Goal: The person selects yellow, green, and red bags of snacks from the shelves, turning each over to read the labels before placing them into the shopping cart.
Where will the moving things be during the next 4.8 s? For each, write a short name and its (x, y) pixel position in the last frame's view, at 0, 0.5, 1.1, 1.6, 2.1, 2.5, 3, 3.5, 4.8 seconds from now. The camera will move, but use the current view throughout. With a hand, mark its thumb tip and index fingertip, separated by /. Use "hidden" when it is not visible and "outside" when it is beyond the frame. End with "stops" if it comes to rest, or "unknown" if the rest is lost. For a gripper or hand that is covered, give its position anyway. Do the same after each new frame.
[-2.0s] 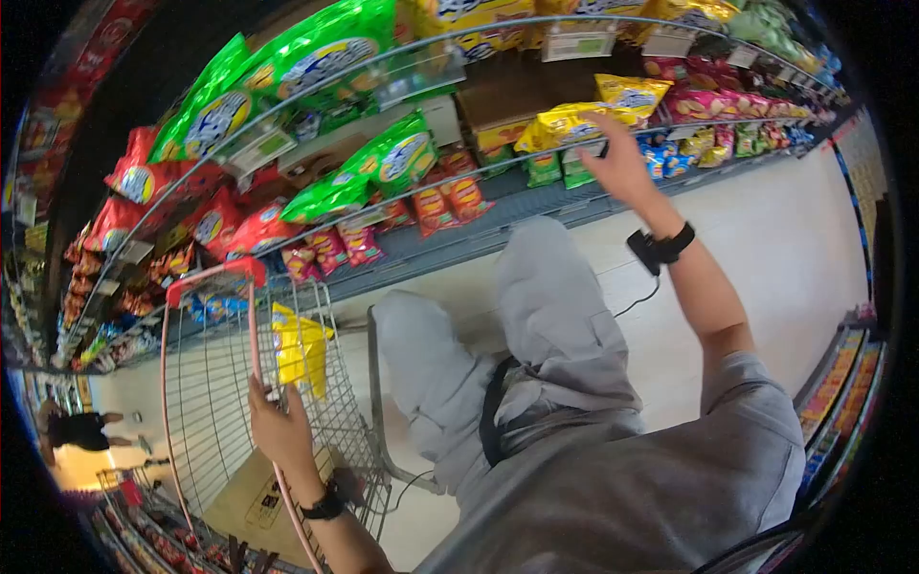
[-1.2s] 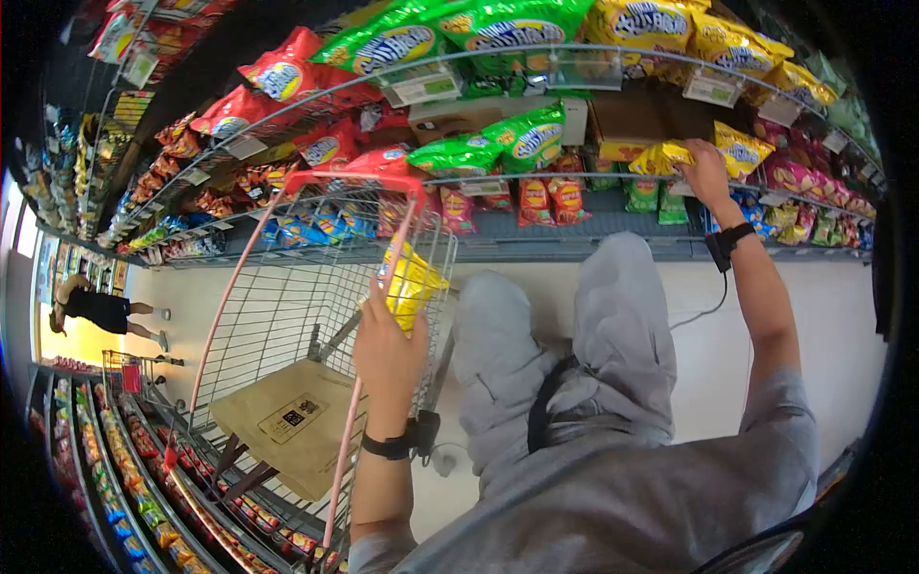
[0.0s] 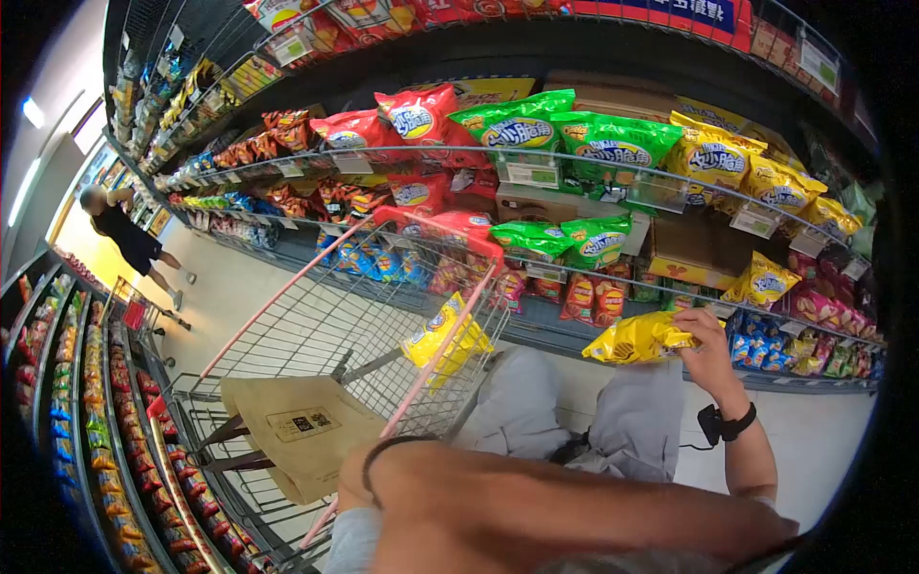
yellow Bugles snack bag: (639, 339) (609, 379) (591, 344) (585, 350) (567, 309) (579, 353) (600, 366) (599, 329) (588, 295)
left hand: outside/(707, 548) (600, 408)/(596, 355) (570, 361)/(568, 347) (568, 367)/(565, 349) (572, 353)/(545, 309) (554, 372)/(553, 348) (573, 398)/(575, 361) (570, 310)/(571, 296) (548, 299)/(532, 267)
right hand: (683, 348)/(678, 328) (630, 380)/(633, 354) (620, 361)/(615, 330) (615, 363)/(607, 341) (581, 360)/(593, 308) (636, 341)/(623, 302) (658, 320)/(638, 327) (645, 326)/(617, 309) (598, 308)/(603, 285)

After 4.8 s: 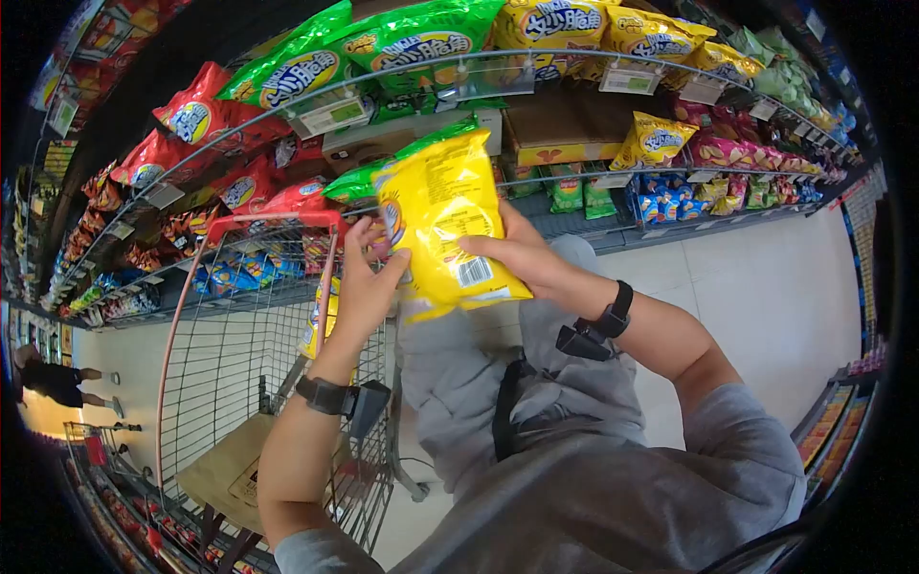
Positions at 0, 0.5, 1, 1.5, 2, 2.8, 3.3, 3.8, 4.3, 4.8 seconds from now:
yellow Bugles snack bag: (448, 225) (381, 215) (248, 258) (294, 384) stops
yellow Bugles snack bag: (655, 142) (655, 142) (655, 142) (655, 142) (658, 140) (648, 146) (610, 136) (509, 254) (477, 227) (470, 218)
left hand: (402, 250)/(371, 220) (388, 239)/(364, 212) (219, 292)/(202, 260) (285, 342)/(270, 309) (525, 301)/(533, 280) (535, 328)/(541, 316) (525, 317)/(532, 297) (510, 283)/(480, 204) (460, 229)/(449, 196) (457, 225)/(437, 191)
right hand: (463, 239)/(461, 207) (457, 308)/(434, 236) (561, 256)/(548, 233) (608, 230)/(602, 208) (648, 135)/(656, 110) (652, 141)/(653, 120) (633, 119)/(635, 110) (522, 223)/(524, 198) (530, 212)/(511, 178) (512, 247)/(500, 193)

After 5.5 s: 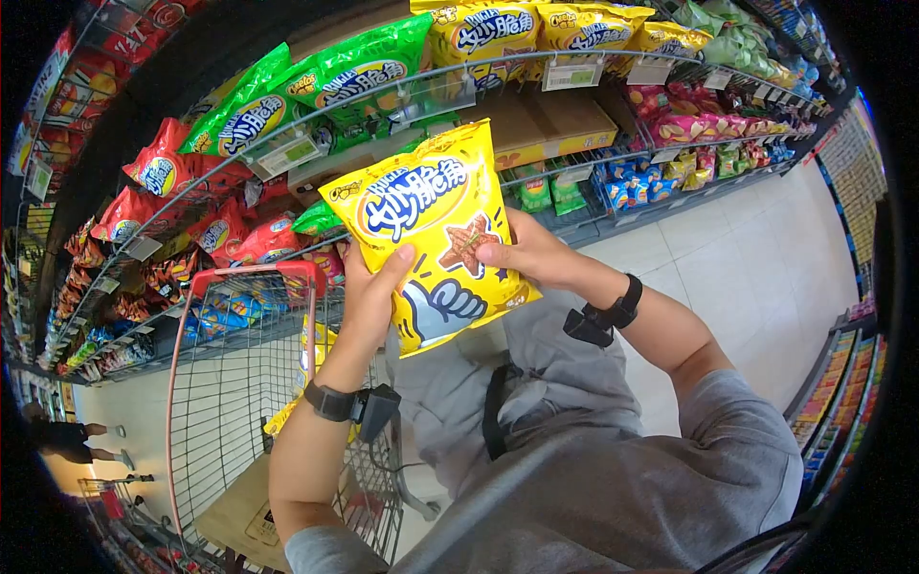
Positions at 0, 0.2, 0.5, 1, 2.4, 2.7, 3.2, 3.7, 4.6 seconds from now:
yellow Bugles snack bag: (431, 237) (428, 237) (428, 234) (445, 196) (401, 219) (440, 239) (442, 236) (438, 241) (453, 207)
left hand: (409, 247)/(395, 220) (407, 246)/(392, 220) (407, 246)/(391, 218) (439, 267)/(430, 237) (384, 239)/(361, 219) (427, 271)/(396, 229) (413, 258)/(389, 226) (418, 251)/(399, 226) (428, 264)/(391, 220)
right hand: (478, 255)/(458, 221) (475, 273)/(452, 225) (473, 260)/(451, 223) (464, 229)/(459, 191) (467, 267)/(459, 214) (492, 236)/(473, 178) (496, 225)/(470, 190) (470, 226)/(449, 227) (471, 237)/(473, 204)

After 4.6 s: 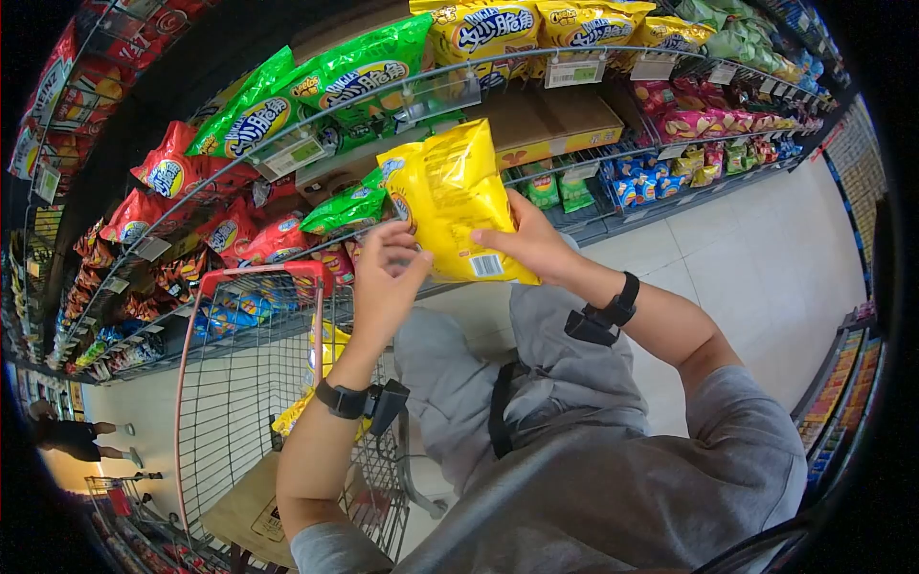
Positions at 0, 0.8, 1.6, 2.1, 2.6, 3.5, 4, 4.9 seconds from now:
yellow Bugles snack bag: (455, 205) (230, 232) (263, 382) (286, 374) (255, 413) stops
green Bugles snack bag: (414, 162) (414, 162) (414, 162) (414, 162) (408, 176) (421, 252) stops
left hand: (432, 262)/(396, 219) (230, 294)/(178, 250) (264, 391)/(243, 373) (278, 380)/(258, 364) (315, 315)/(299, 276) (421, 288)/(392, 228) (415, 270)/(388, 232) (391, 244)/(381, 221)
right hand: (474, 235)/(477, 202) (773, 515)/(800, 514) unknown

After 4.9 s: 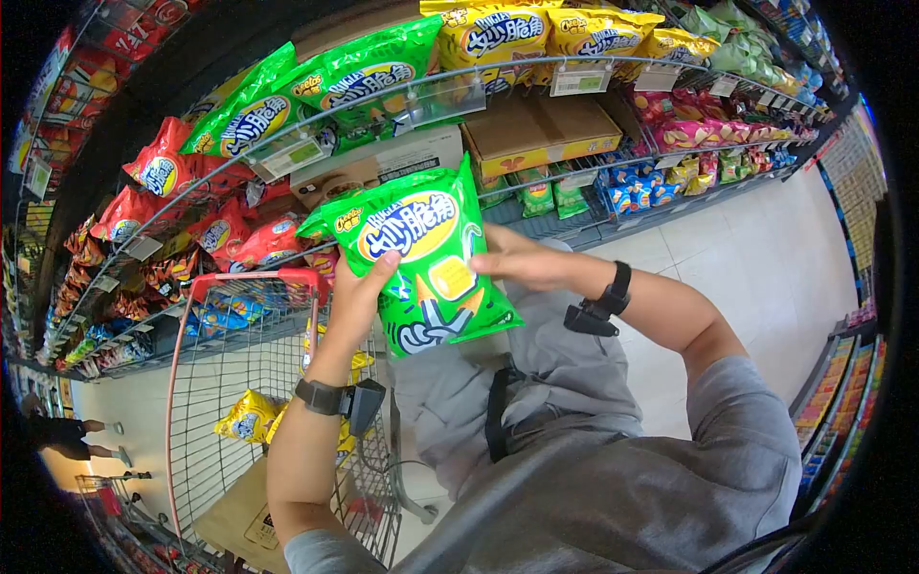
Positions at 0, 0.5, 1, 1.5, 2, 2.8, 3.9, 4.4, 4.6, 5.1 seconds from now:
green Bugles snack bag: (422, 258) (416, 235) (422, 227) (423, 209) (385, 222) (425, 234) (448, 226) (390, 225) (319, 214) (217, 370)
left hand: (393, 252)/(381, 227) (399, 256)/(378, 227) (392, 250)/(363, 223) (415, 269)/(398, 233) (396, 257)/(369, 230) (387, 249)/(383, 229) (430, 278)/(409, 241) (391, 257)/(354, 222) (307, 277)/(269, 230) (206, 392)/(185, 365)
right hand: (467, 261)/(445, 230) (447, 241)/(435, 229) (450, 250)/(441, 222) (443, 248)/(445, 215) (448, 288)/(436, 224) (454, 249)/(436, 220) (461, 263)/(466, 206) (444, 261)/(447, 213) (382, 246)/(379, 189) (290, 371)/(260, 322)

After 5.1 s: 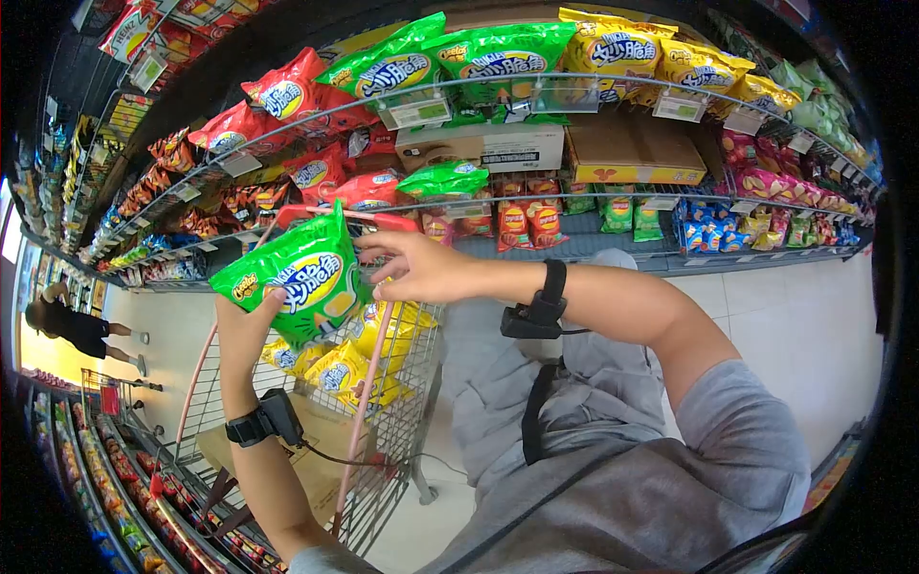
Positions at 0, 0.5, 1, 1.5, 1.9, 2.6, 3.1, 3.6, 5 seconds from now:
green Bugles snack bag: (297, 281) (395, 397) stops
green Bugles snack bag: (444, 179) (447, 178) (472, 166) (547, 168) (546, 162) (557, 163) (547, 204) (529, 204) (547, 210)
left hand: (282, 295)/(268, 267) (307, 380)/(304, 378) outside outside outside (470, 261)/(457, 214) (530, 239)/(514, 207) (513, 215)/(500, 196) (518, 219)/(509, 194)
right hand: (378, 294)/(359, 245) (486, 187)/(479, 159) (514, 153)/(515, 148) (579, 158)/(586, 147) (565, 178)/(573, 152) (594, 162)/(593, 161) (600, 199)/(596, 174) (566, 211)/(565, 173) (581, 204)/(560, 191)

